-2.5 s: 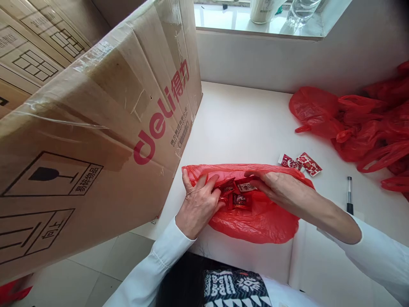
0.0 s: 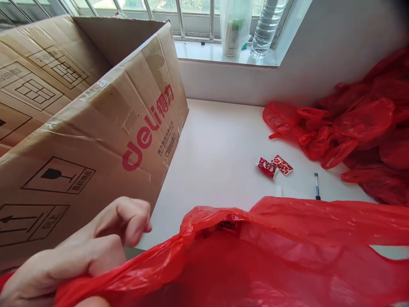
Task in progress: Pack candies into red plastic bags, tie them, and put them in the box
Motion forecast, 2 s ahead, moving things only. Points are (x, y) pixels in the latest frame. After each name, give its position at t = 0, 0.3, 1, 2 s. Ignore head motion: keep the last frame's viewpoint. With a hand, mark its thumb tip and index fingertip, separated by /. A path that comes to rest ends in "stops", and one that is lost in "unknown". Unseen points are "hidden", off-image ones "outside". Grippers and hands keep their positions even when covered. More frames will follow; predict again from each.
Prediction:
red plastic bag: hidden (270, 239) (227, 220) (217, 231)

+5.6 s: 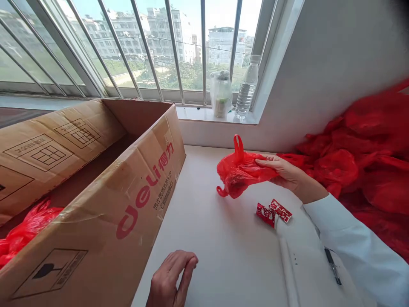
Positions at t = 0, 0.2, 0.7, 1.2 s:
red plastic bag: (240, 172) (218, 219) (219, 225) (217, 241)
left hand: (192, 267)/(197, 275) (177, 261)/(182, 265) (211, 239)/(223, 231) (185, 233)/(186, 239)
right hand: (253, 157)/(246, 158) (236, 201)/(235, 202) (227, 248)/(227, 235) (258, 225)/(263, 233)

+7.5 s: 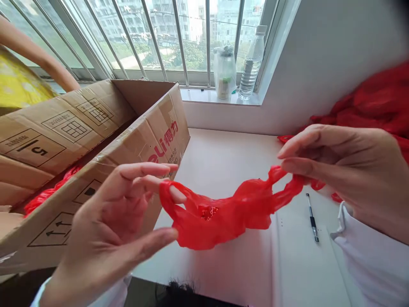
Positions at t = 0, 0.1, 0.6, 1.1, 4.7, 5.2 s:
red plastic bag: (224, 217) (229, 213) (237, 215) (227, 211) hidden hidden
red plastic bag: hidden hidden hidden hidden (276, 151) (310, 153)
left hand: (188, 231)/(171, 165) (208, 255)/(185, 163) (233, 191)/(242, 199) (217, 180)/(228, 188) unknown
right hand: (281, 160)/(284, 156) (277, 175)/(280, 165) (238, 179)/(225, 166) (245, 183)/(251, 185) (264, 134)/(258, 131) (308, 165)/(313, 161)

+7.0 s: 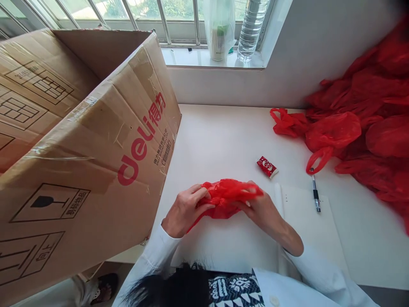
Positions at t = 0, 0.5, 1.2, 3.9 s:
red plastic bag: (224, 198) (226, 199) (232, 195) hidden
left hand: (211, 201)/(207, 204) (218, 222)/(225, 208) (191, 229)/(196, 226) unknown
right hand: (236, 199)/(234, 203) (245, 215)/(237, 199) (292, 193)/(284, 195) unknown

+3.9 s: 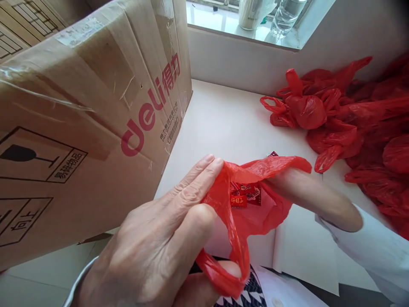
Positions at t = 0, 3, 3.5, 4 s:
small red and gold candy: hidden (304, 194) (309, 177) (309, 177)

